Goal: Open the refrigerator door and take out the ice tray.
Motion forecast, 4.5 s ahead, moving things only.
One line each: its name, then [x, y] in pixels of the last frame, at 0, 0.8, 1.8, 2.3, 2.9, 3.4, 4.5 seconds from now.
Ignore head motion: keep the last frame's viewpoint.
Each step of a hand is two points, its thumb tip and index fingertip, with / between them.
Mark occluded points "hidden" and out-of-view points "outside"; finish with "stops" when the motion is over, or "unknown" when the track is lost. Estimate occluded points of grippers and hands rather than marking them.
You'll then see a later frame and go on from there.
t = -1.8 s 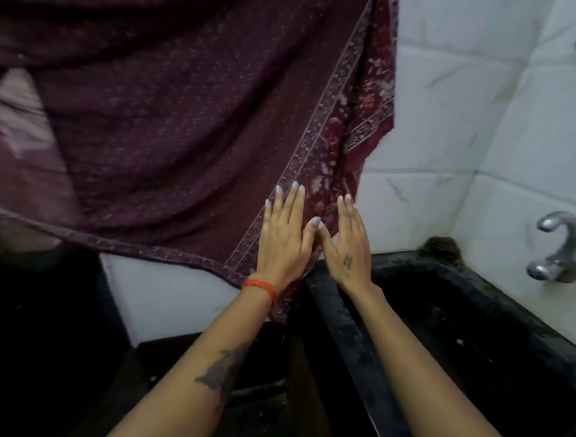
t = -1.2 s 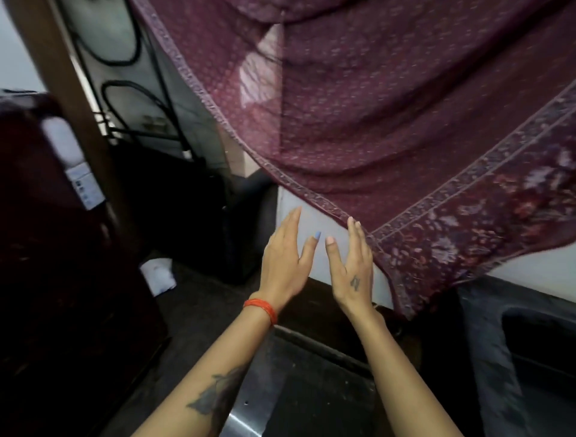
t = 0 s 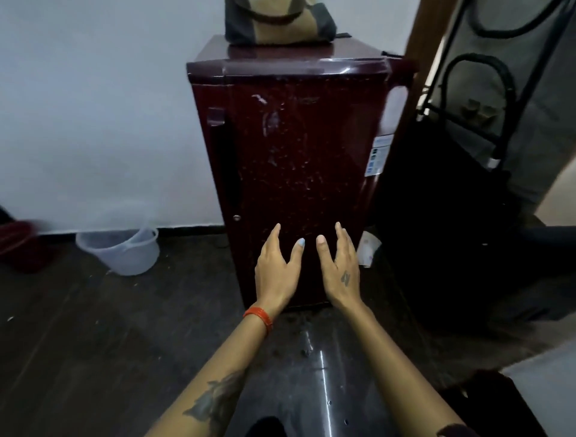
maroon refrigerator door: [301, 185] [301, 185] [304, 170] [309, 184] [329, 211] [336, 223] [418, 234]
left hand: [301, 238]/[277, 221] [218, 176]/[201, 165] [224, 177]/[219, 170] [230, 184]/[196, 166] [283, 229]/[249, 192] [290, 254]/[283, 227] [477, 308]/[456, 277]
right hand: [319, 236]/[339, 220] [230, 165]/[247, 157] [224, 153]/[232, 154] [247, 187]/[251, 185] [320, 246]/[334, 221] [309, 286]/[308, 244] [482, 325]/[536, 293]

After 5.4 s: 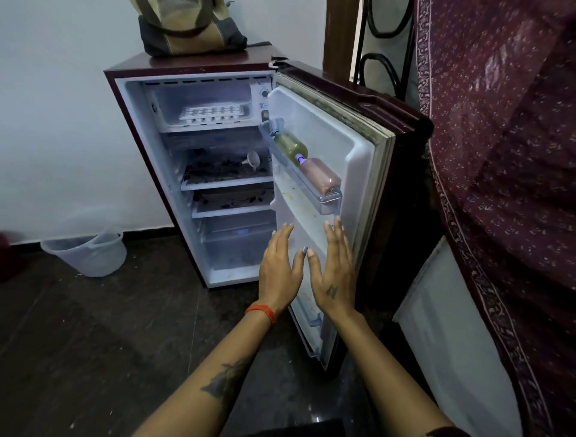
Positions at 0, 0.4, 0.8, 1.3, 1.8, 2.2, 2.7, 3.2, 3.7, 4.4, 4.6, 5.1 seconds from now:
maroon refrigerator door: [326, 207] [356, 212] stops
white plastic ice tray: [213, 113] [213, 113] [213, 113] [213, 113] [213, 113] [213, 113] [212, 110] [213, 113] [210, 117] [206, 148] [203, 156] [203, 170]
left hand: [301, 248]/[290, 224] [246, 232]/[230, 213] [200, 207]/[188, 192] [190, 180]/[179, 170] [200, 154]/[188, 147] [201, 135]/[188, 130] [193, 117]/[180, 112] [184, 113]/[183, 122] [179, 126]/[181, 125] [170, 161]/[173, 154] [165, 170]/[168, 163] [161, 178]/[159, 173]
right hand: [311, 248]/[327, 219] [248, 238]/[263, 217] [209, 212]/[225, 196] [197, 181]/[212, 171] [208, 155]/[220, 149] [213, 135]/[225, 130] [225, 108]/[237, 105] [229, 110]/[241, 109] [227, 115]/[238, 114] [231, 148]/[235, 145] [229, 153]/[241, 149] [227, 171]/[232, 165]

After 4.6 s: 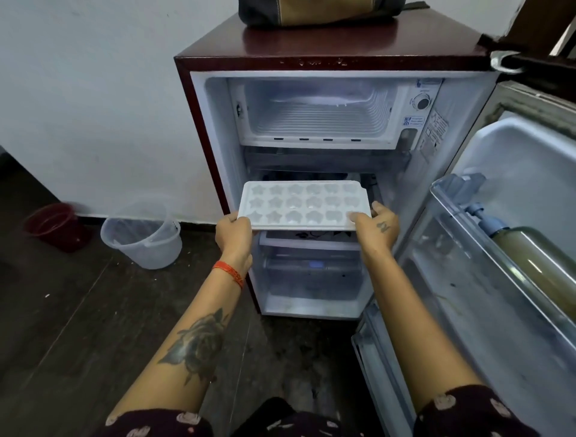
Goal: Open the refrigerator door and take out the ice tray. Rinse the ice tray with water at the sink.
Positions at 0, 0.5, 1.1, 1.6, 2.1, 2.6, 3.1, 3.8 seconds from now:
white plastic ice tray: [304, 205] [304, 241] [357, 372] outside hidden hidden hidden hidden
left hand: [245, 228]/[251, 214] [240, 248]/[239, 246] [282, 326]/[275, 338] outside unknown
right hand: [352, 214]/[369, 204] [354, 261]/[362, 249] outside outside unknown

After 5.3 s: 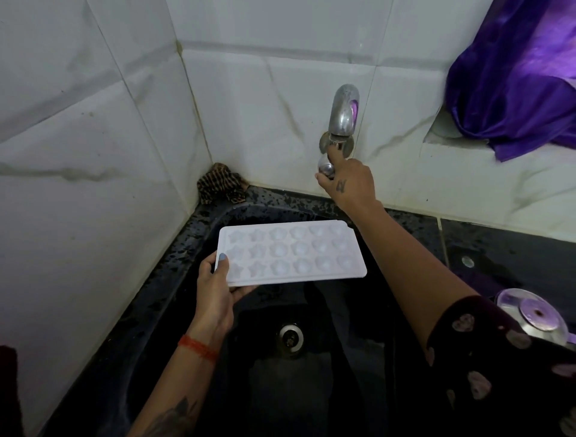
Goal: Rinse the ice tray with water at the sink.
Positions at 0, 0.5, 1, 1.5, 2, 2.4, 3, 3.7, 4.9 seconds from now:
white plastic ice tray: [291, 253] [286, 259] [289, 264] [317, 268] [344, 269] [358, 271] [331, 264] [311, 261] [302, 273]
left hand: [223, 253]/[227, 250] [220, 256]/[223, 253] [221, 261]/[225, 256] [247, 262]/[252, 257] [277, 263]/[281, 258] [291, 262]/[295, 257] [265, 260]/[268, 252] [246, 265]/[250, 253] [235, 269]/[242, 258]
right hand: [321, 170]/[330, 147] [331, 175]/[334, 151] [341, 236]/[346, 247] [379, 260]/[378, 254] [413, 259]/[408, 249] [426, 263]/[419, 253] [401, 255]/[395, 240] [378, 244]/[373, 232] [321, 171]/[328, 161]

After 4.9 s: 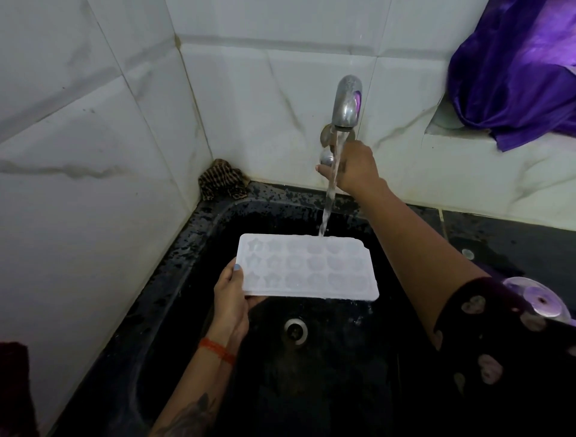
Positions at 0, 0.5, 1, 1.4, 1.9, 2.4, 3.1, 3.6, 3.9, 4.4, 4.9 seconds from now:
white plastic ice tray: [306, 267] [310, 268] [307, 270] [310, 275] [326, 291] [324, 299] [318, 289] stops
left hand: [240, 264]/[246, 253] [242, 265]/[249, 255] [237, 268]/[245, 257] [236, 276]/[245, 263] [236, 272]/[265, 280] [243, 275]/[256, 285] [241, 269]/[250, 277] [241, 265]/[250, 275] stops
right hand: [323, 165]/[330, 154] [319, 160]/[334, 153] [343, 211]/[357, 190] [375, 268]/[379, 246] [399, 288]/[400, 257] [384, 287]/[387, 272] [373, 289]/[378, 260] [378, 286]/[372, 254] [379, 286]/[375, 266] [377, 282]/[373, 254] [383, 294]/[379, 268]

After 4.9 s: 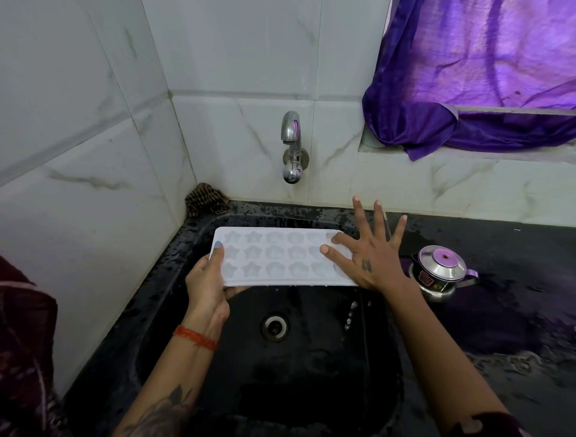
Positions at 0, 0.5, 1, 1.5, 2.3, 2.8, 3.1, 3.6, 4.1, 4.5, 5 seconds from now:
right hand: [323, 246]/[327, 242] [321, 246]/[320, 238] [325, 245]/[325, 239] [302, 242]/[306, 237] [304, 247]/[304, 235] [303, 247]/[308, 238] [303, 247]/[305, 233] [303, 245]/[308, 239] [302, 245]/[306, 238] [282, 250]/[285, 238] [283, 247]/[290, 242]

